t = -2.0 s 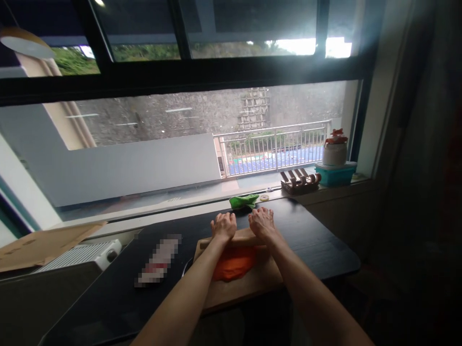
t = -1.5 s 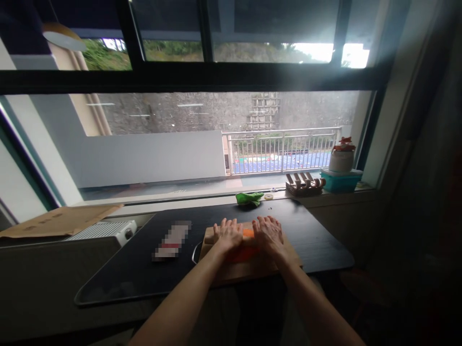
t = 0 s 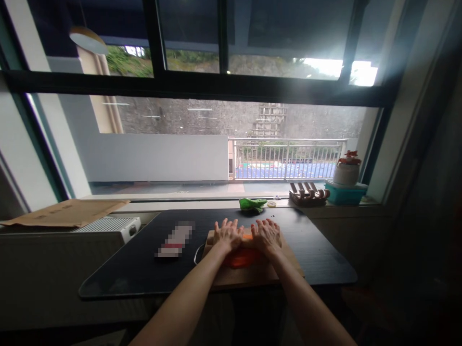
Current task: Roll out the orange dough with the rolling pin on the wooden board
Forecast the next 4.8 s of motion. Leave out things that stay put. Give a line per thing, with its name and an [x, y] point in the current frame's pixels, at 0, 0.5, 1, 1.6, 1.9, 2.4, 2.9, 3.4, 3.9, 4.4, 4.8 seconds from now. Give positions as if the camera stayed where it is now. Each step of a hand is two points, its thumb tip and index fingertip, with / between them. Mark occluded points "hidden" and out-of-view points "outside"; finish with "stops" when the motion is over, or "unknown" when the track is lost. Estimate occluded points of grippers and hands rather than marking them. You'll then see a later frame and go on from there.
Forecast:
wooden rolling pin: [247, 244] [247, 233] [245, 249] [245, 233] [245, 240] [244, 247] [243, 233] [243, 250] [241, 243] [242, 254] [241, 242]
left hand: [242, 227]/[239, 221] [242, 219]/[236, 215] [242, 236]/[237, 229] [241, 217]/[234, 215] [242, 228]/[234, 223] [241, 237]/[236, 233] [239, 228]/[233, 221] [239, 242]/[234, 236] [239, 232]/[233, 228] [233, 246]/[235, 240] [235, 236]/[231, 229]
right hand: [254, 226]/[256, 224] [253, 216]/[255, 216] [254, 236]/[255, 234] [249, 216]/[253, 216] [249, 226]/[253, 226] [251, 237]/[252, 239] [247, 221]/[250, 224] [250, 245]/[252, 239] [249, 231]/[250, 234] [250, 253]/[253, 242] [248, 233]/[250, 236]

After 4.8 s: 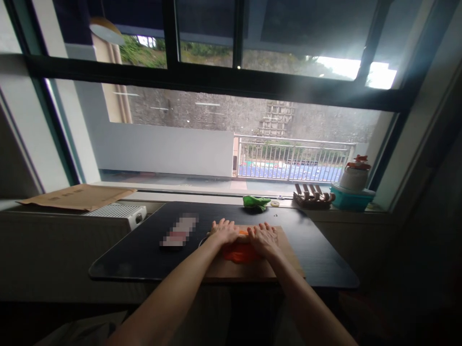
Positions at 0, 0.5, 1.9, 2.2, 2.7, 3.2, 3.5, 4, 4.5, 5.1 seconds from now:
left hand: [237, 232]/[234, 225] [233, 224]/[227, 220] [232, 217]/[228, 215] [232, 211]/[230, 208] [232, 227]/[225, 220] [232, 214]/[227, 210] [232, 218]/[226, 211] [232, 230]/[225, 222] [231, 213]/[226, 210] [231, 230]/[227, 223]
right hand: [250, 230]/[252, 234] [251, 218]/[251, 222] [253, 222]/[256, 222] [252, 217]/[256, 215] [252, 232]/[255, 230] [252, 216]/[254, 216] [252, 216]/[255, 215] [254, 233]/[254, 231] [251, 214]/[253, 213] [253, 233]/[255, 231]

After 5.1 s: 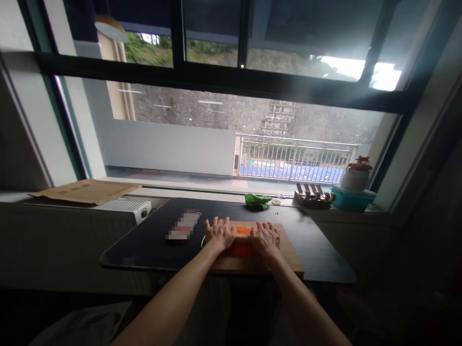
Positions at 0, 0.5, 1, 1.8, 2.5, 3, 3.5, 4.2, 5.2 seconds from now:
wooden rolling pin: [243, 239] [243, 227] [242, 234] [244, 228] [244, 229] [245, 241] [243, 230] [238, 234] [236, 232]
left hand: [234, 225]/[229, 219] [235, 212]/[230, 208] [234, 220]/[229, 215] [246, 233]/[243, 216] [245, 225]/[241, 218] [239, 239]/[240, 232] [239, 218]/[237, 216] [226, 235]/[233, 225] [232, 217]/[229, 225]
right hand: [255, 229]/[256, 227] [252, 213]/[255, 212] [252, 222]/[254, 219] [252, 214]/[254, 213] [252, 217]/[254, 217] [256, 240]/[257, 233] [249, 217]/[250, 221] [237, 218]/[238, 216] [241, 214]/[242, 217]

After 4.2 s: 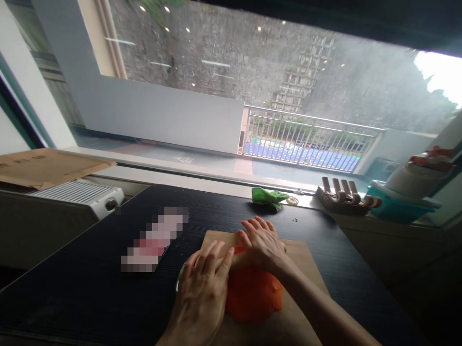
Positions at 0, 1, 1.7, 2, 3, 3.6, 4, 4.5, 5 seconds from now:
wooden rolling pin: [240, 260] [236, 248] [237, 252] [238, 259] [237, 268] [235, 246] [237, 268] [237, 239] [237, 268]
left hand: [220, 269]/[233, 248] [232, 229]/[227, 236] [239, 249]/[234, 236] [239, 253]/[234, 238] [240, 257]/[234, 238] [239, 240]/[235, 226] [240, 259]/[236, 239] [238, 229]/[233, 217] [240, 261]/[235, 239]
right hand: [240, 231]/[240, 224] [245, 221]/[246, 223] [249, 239]/[249, 240] [250, 252]/[248, 246] [253, 263]/[251, 258] [254, 230]/[256, 231] [256, 260]/[256, 254] [254, 224]/[256, 226] [257, 261]/[254, 257]

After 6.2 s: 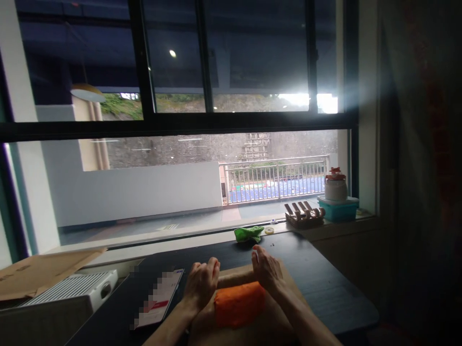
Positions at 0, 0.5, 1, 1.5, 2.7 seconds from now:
wooden rolling pin: [235, 277] [252, 272] [252, 291] [249, 275] [249, 276]
left hand: [218, 264]/[219, 271] [242, 256]/[243, 246] [244, 285]/[243, 275] [243, 267]/[239, 255] [244, 264]/[236, 254]
right hand: [256, 253]/[253, 251] [258, 255]/[258, 250] [262, 279]/[261, 279] [252, 257]/[257, 257] [250, 259]/[257, 258]

